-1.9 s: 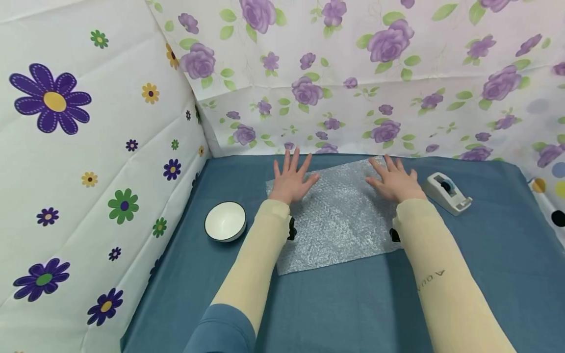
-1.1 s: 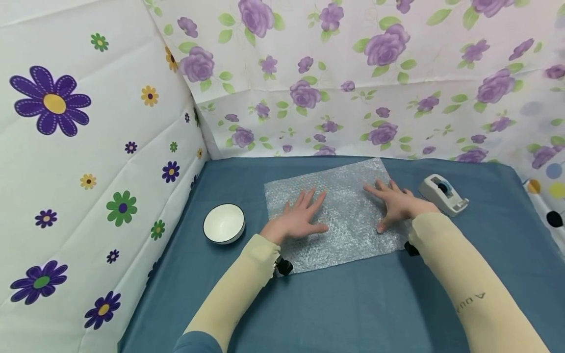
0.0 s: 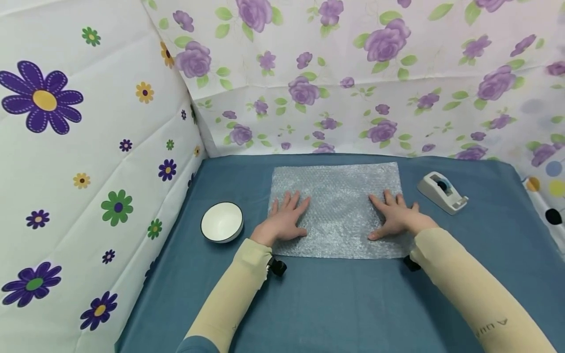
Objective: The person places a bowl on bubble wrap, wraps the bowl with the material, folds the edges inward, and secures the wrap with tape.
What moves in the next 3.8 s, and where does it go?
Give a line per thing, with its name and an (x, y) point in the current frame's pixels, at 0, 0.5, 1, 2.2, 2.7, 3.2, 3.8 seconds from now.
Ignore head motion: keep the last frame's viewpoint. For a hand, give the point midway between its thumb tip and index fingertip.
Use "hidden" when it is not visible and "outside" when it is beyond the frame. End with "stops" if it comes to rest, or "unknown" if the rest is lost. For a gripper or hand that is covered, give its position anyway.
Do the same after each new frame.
right hand: (362, 214) (362, 216) (365, 215) (364, 216) (365, 216) (369, 218) (372, 221)

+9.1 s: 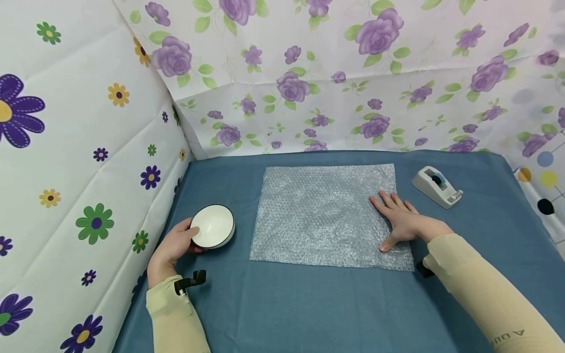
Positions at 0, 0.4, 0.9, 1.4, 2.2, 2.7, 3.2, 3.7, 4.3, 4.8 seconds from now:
white bowl with dark rim: (212, 227) (213, 225) (222, 222) (245, 215) (305, 208) (330, 198) stops
left hand: (200, 224) (201, 223) (210, 218) (232, 209) (289, 198) (310, 191) (312, 194) (312, 195) (313, 195) (314, 199)

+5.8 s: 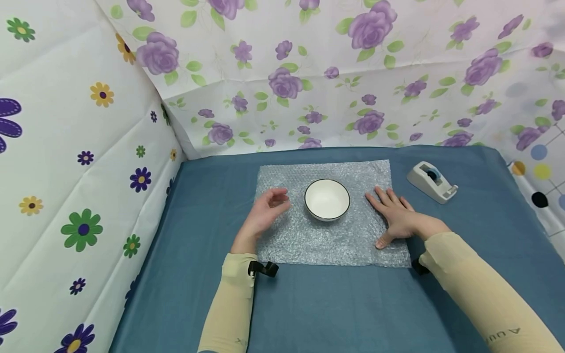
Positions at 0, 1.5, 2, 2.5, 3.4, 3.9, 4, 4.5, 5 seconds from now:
left hand: (286, 197) (299, 212) (300, 216) (297, 216) stops
right hand: (363, 217) (363, 216) (363, 216) (363, 216) (363, 216) (364, 216) (364, 216) (368, 218) (376, 220)

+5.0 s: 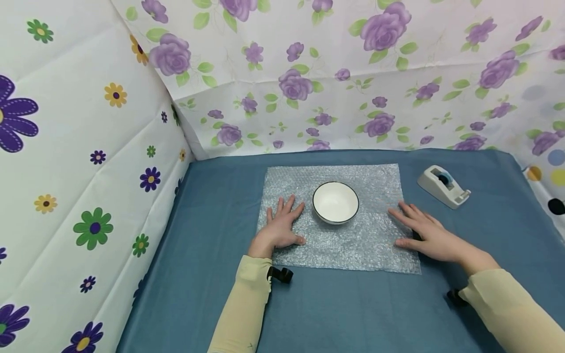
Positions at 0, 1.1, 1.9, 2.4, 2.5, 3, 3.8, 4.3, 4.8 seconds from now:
right hand: (386, 224) (398, 237) (397, 222) (390, 218) (388, 214) (379, 204) (377, 195) (375, 195) (364, 191)

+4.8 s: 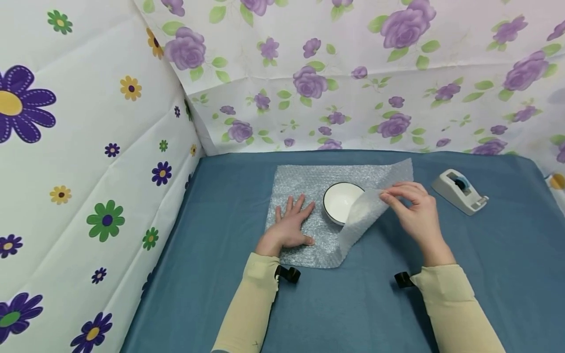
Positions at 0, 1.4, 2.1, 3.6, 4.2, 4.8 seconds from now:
clear bubble wrap sheet: (338, 227) (337, 227) (336, 227) (323, 201) stops
left hand: (310, 220) (310, 219) (320, 201) (349, 222) stops
right hand: (377, 193) (357, 192) (349, 194) (348, 193) (360, 184) (396, 163)

